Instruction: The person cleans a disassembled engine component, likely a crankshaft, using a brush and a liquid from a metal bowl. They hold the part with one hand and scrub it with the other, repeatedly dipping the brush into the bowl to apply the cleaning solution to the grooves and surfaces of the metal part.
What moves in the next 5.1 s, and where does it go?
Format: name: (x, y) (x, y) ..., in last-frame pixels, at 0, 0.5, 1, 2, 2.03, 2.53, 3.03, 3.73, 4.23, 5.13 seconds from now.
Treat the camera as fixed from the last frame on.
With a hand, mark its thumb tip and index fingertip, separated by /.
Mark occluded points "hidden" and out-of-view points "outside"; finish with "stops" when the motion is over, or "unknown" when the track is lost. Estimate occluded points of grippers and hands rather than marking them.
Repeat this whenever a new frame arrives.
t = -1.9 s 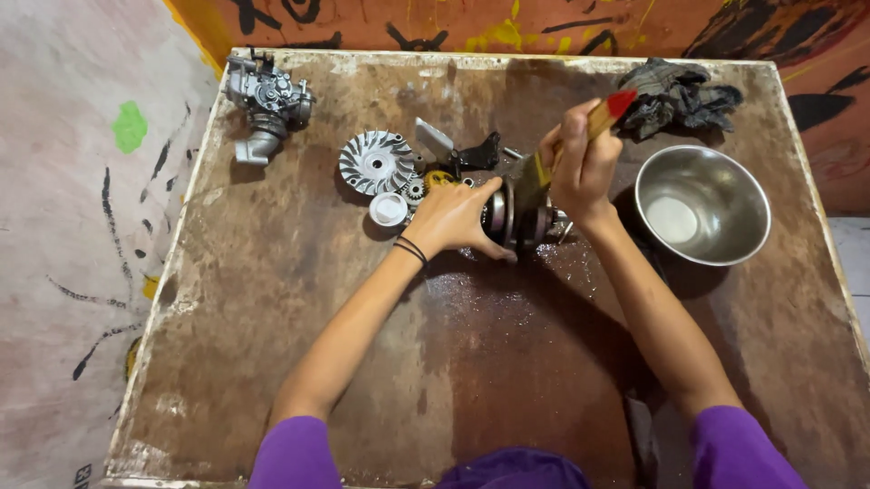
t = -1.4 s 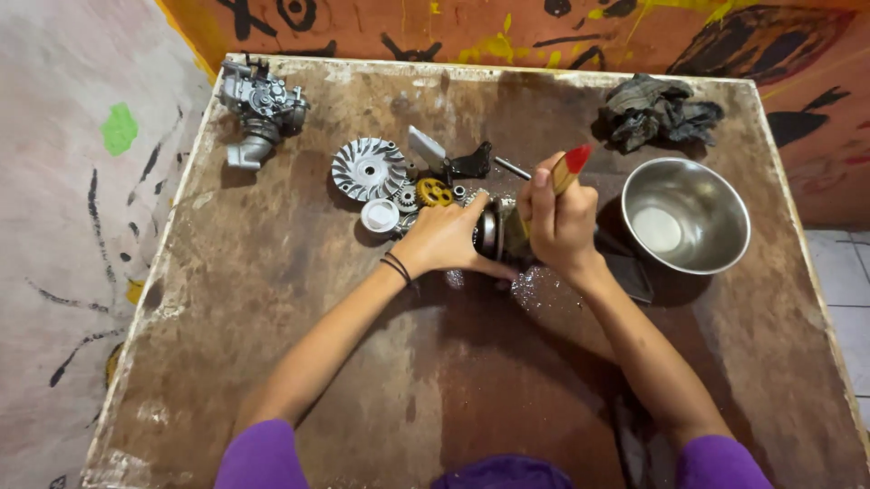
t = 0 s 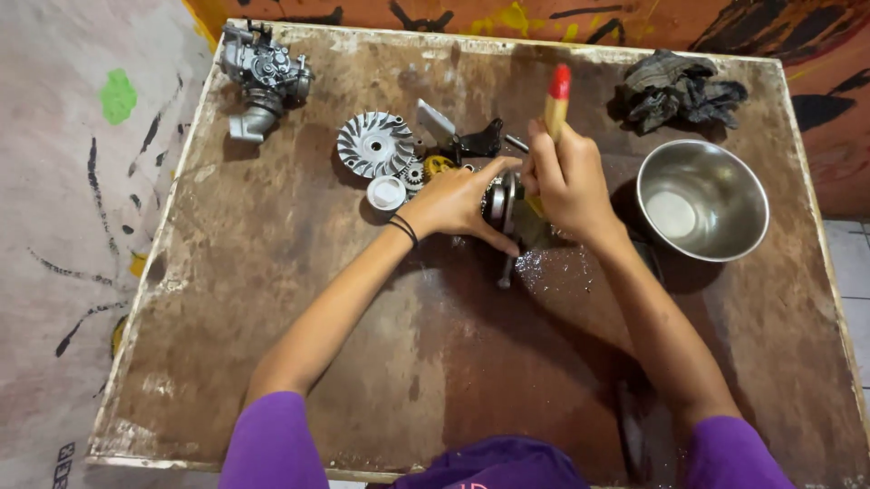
wooden paintbrush with red tip: (549, 149) (552, 139) (542, 120) (723, 161) (730, 157) (779, 154) (842, 149) (663, 206) (533, 164) (570, 184)
left hand: (512, 255)/(515, 166) (508, 248)/(500, 161) (513, 245)/(499, 159) stops
right hand: (533, 126)/(532, 155) (546, 105)/(537, 125) (531, 84)/(534, 116) (716, 163)/(722, 165) (723, 156)/(727, 157) unknown

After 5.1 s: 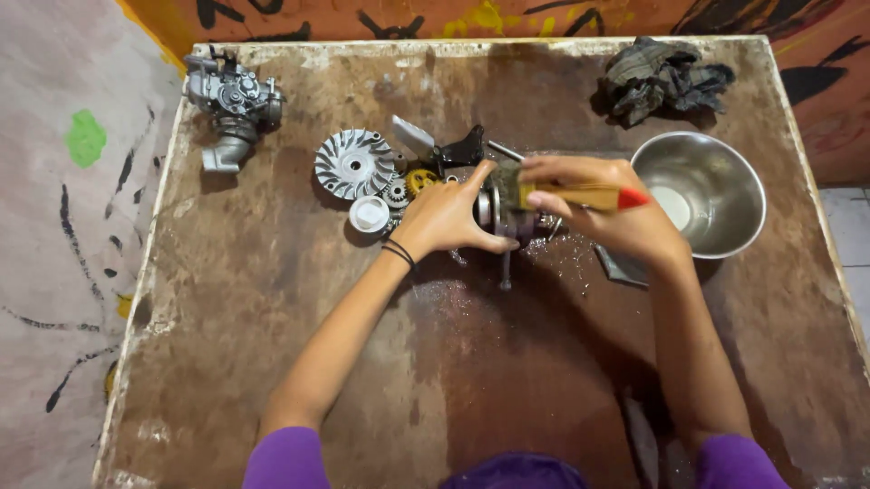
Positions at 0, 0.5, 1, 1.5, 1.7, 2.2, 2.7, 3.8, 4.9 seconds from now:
wooden paintbrush with red tip: (564, 196) (539, 206) (530, 202) (544, 200) (537, 200) (561, 184) (557, 195) (573, 197) (560, 216)
right hand: (531, 205)/(526, 180) (513, 199)/(516, 188) (503, 195)/(517, 190) (513, 189)/(518, 186) (506, 190)/(513, 186) (529, 164)/(538, 188) (526, 169)/(537, 192) (539, 171)/(555, 208) (536, 214)/(522, 180)

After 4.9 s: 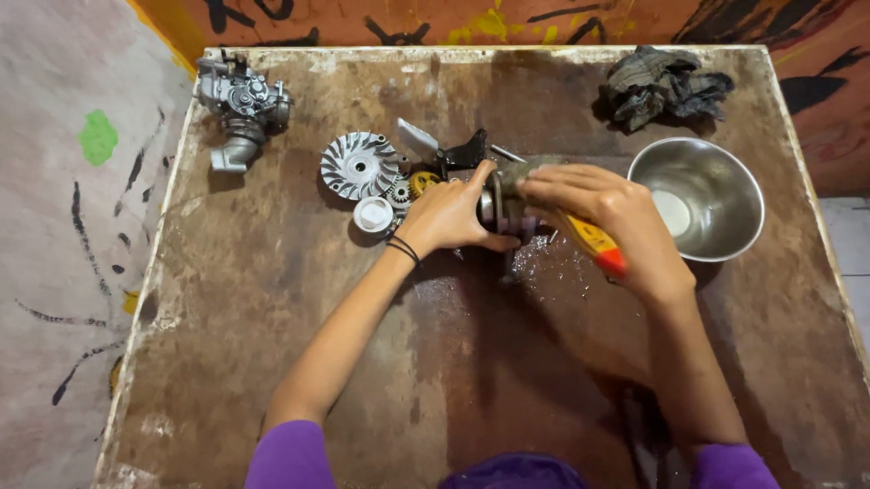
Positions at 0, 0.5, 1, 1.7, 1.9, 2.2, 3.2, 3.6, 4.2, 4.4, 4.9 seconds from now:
wooden paintbrush with red tip: (563, 217) (551, 192) (598, 166) (613, 157) (613, 185) (607, 169) (572, 233) (603, 249) (602, 243) (600, 241) (611, 229)
right hand: (539, 215)/(526, 182) (518, 191)/(526, 176) (553, 163)/(554, 156) (577, 147)/(576, 152) (570, 180)/(571, 182) (573, 155)/(569, 160) (554, 215)/(551, 217) (569, 226)/(570, 217) (572, 227)/(552, 227) (565, 232)/(554, 227) (566, 220)/(559, 211)

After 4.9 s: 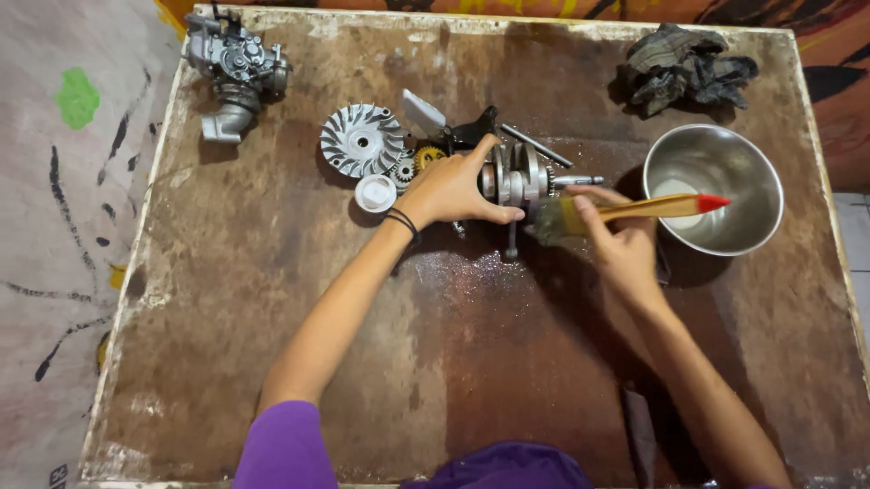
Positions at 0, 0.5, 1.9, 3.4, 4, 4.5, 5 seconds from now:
wooden paintbrush with red tip: (625, 212) (626, 178) (551, 104) (568, 137) (581, 225) (558, 224) (544, 191)
left hand: (519, 221)/(496, 137) (519, 230)/(497, 141) (514, 236)/(501, 143) (513, 244)/(497, 147) (510, 234)/(490, 143) stops
right hand: (578, 201)/(572, 192) (577, 164)/(585, 161) (533, 99)/(534, 114) (550, 144)/(539, 166) (554, 203)/(549, 187) (522, 208)/(519, 182) (510, 217)/(508, 197)

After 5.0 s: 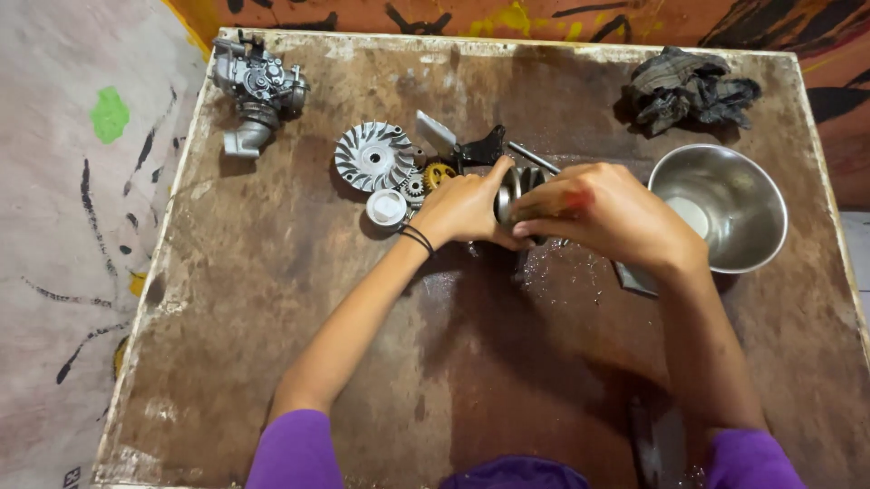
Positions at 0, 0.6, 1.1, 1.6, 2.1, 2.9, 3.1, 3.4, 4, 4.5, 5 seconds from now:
wooden paintbrush with red tip: (555, 208) (546, 184) (570, 139) (558, 154) (556, 140) (541, 168) (556, 171) (540, 215) (550, 206) (570, 195) (570, 178)
metal crankshaft with connecting rod: (525, 198) (522, 206) (533, 207) (530, 215) (532, 212) (530, 211) (532, 212) (525, 202) stops
right hand: (522, 233)/(519, 213) (522, 208)/(523, 196) (547, 166)/(542, 155) (534, 183)/(528, 173) (537, 162)/(535, 153) (519, 178)/(530, 159) (534, 192)/(534, 180) (536, 220)/(528, 203) (529, 217)/(532, 193) (541, 211)/(549, 196) (544, 190)/(552, 186)

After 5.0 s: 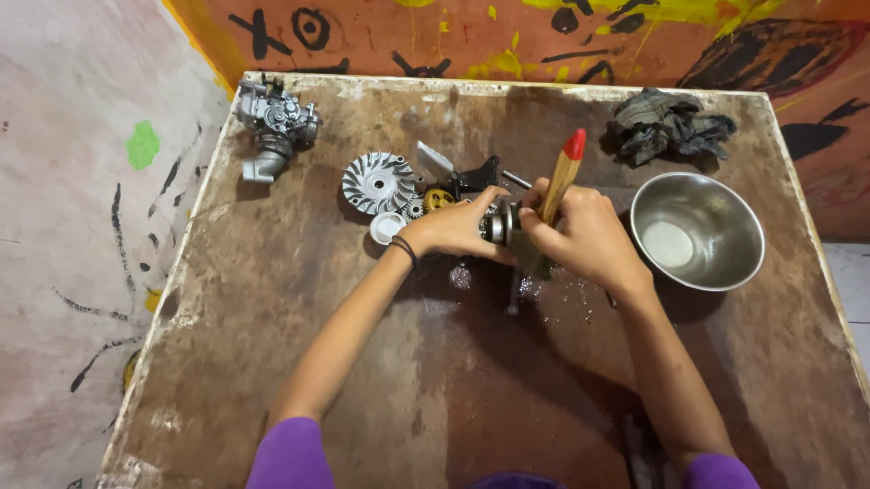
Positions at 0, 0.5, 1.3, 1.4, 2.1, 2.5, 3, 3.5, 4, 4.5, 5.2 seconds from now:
wooden paintbrush with red tip: (551, 204) (561, 187) (539, 199) (534, 211) (542, 284) (542, 313) (551, 305) (559, 288) (546, 289) (558, 281) (560, 215)
left hand: (515, 266)/(506, 192) (517, 272)/(507, 204) (510, 265)/(508, 177) (506, 266)/(506, 180) (499, 272)/(515, 187) (501, 268)/(508, 190) (500, 267)/(509, 186) (488, 267)/(506, 189) (480, 239)/(488, 193) (474, 233)/(481, 203) (474, 229)/(485, 199)
right hand: (527, 215)/(535, 212) (545, 184)/(538, 195) (523, 186)/(528, 193) (520, 197)/(529, 205) (512, 268)/(521, 280) (512, 301)/(527, 315) (526, 275)/(526, 288) (538, 263)/(528, 285) (525, 264)/(526, 290) (535, 254)/(530, 286) (535, 186)/(537, 214)

